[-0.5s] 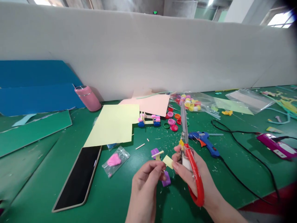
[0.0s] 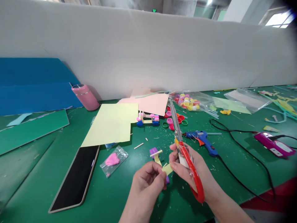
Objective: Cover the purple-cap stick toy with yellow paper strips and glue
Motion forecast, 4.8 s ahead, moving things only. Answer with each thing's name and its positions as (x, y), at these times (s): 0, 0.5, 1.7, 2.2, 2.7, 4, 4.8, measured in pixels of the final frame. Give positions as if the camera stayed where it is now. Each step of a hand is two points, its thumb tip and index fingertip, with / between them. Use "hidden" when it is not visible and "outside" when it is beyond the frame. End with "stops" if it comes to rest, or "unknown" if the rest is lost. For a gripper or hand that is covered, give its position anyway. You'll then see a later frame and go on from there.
red and yellow handled scissors: (182, 149) (185, 146) (170, 178) (165, 188) (174, 178) (172, 188) (170, 191)
small yellow paper piece: (168, 169) (163, 165) (141, 154) (140, 150) (142, 154) (143, 156) (146, 156)
left hand: (167, 171)/(165, 177) (161, 168)/(161, 175) (141, 153)/(142, 161) (140, 150)/(142, 155) (146, 155)/(146, 158) (145, 156)/(146, 161) (150, 154)/(150, 161)
right hand: (170, 162)/(171, 150) (171, 159)/(172, 148) (166, 197)/(166, 186) (161, 177)/(157, 196) (168, 180)/(164, 178) (170, 187)/(167, 196) (162, 185)/(161, 198)

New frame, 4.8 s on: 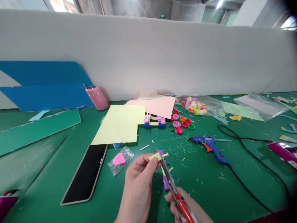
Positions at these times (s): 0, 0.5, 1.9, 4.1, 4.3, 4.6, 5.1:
red and yellow handled scissors: (177, 196) (178, 197) (187, 187) (185, 200) stops
small yellow paper piece: (155, 157) (156, 158) (160, 163) (159, 160) (160, 162) stops
left hand: (159, 156)/(158, 163) (159, 157)/(159, 162) (164, 164)/(164, 170) (159, 159)/(159, 166) (161, 161)/(159, 167) stops
right hand: (168, 189)/(167, 201) (170, 186)/(166, 202) (180, 193)/(177, 186) (179, 188)/(175, 208) (177, 190)/(175, 206) stops

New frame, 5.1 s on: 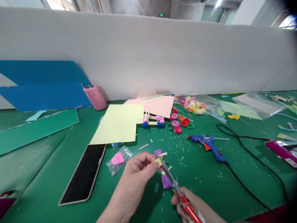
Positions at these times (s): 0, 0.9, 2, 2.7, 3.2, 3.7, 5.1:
red and yellow handled scissors: (183, 198) (182, 198) (197, 151) (194, 150) (198, 155) (191, 183) (189, 189)
small yellow paper piece: (159, 162) (159, 161) (154, 166) (155, 168) (155, 170) (155, 170) (158, 172)
left hand: (160, 160)/(159, 166) (160, 159)/(158, 167) (155, 166)/(156, 171) (155, 164)/(154, 172) (156, 166)/(157, 175) (156, 166)/(156, 172) (159, 167)/(160, 175)
right hand: (177, 188)/(174, 204) (176, 182)/(177, 204) (188, 163)/(187, 155) (193, 164)/(192, 156) (204, 166)/(202, 153) (199, 208)/(185, 173) (199, 213)/(182, 189)

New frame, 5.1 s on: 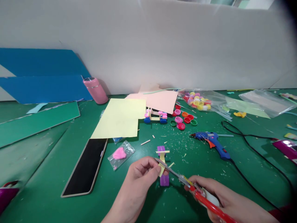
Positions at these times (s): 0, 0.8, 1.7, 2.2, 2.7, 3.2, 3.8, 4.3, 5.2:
red and yellow handled scissors: (194, 188) (194, 189) (174, 134) stops
small yellow paper piece: (161, 170) (161, 169) (173, 177) (169, 177) (171, 172) (171, 171) (149, 139) (144, 140) (149, 145)
blue hot glue gun: (211, 139) (211, 139) (211, 139) (211, 139) (211, 139) (211, 139) (211, 139) (217, 134) (187, 148)
left hand: (163, 164)/(164, 172) (163, 166)/(163, 174) (172, 177)/(171, 186) (167, 176)/(170, 185) (167, 168)/(168, 179) (170, 172)/(169, 179) (146, 142)/(147, 144) (144, 142)/(144, 144) (148, 148)/(148, 151)
right hand: (203, 212)/(185, 186) (200, 214)/(189, 195) (173, 182)/(171, 178) (171, 173)/(172, 180) (173, 166)/(177, 173) (172, 162)/(175, 172) (218, 150)/(221, 143) (219, 143)/(220, 141) (190, 161)/(186, 163)

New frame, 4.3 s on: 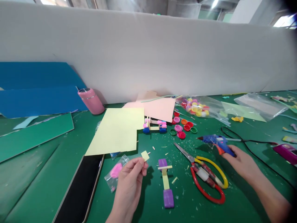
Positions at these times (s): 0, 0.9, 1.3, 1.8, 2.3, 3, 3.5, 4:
small yellow paper piece: (145, 156) (151, 162) stops
blue hot glue gun: (219, 142) (191, 162) (187, 162) (189, 161) (188, 161) (188, 163) (189, 162) (191, 163)
left hand: (145, 159)/(145, 160) (150, 165)/(150, 168) stops
right hand: (222, 152)/(222, 150) (196, 179)/(192, 180) (191, 178)/(191, 183) (194, 176)/(189, 176) (192, 177)/(188, 177) (192, 177)/(187, 175) (193, 178)/(190, 179) (195, 179)/(191, 181)

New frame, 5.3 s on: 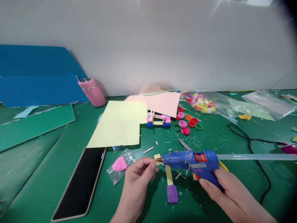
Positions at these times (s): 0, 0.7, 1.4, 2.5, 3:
right hand: (201, 178)/(195, 177) (201, 178)/(198, 182) (202, 182)/(201, 188) (202, 183)/(202, 190) (204, 182)/(207, 190)

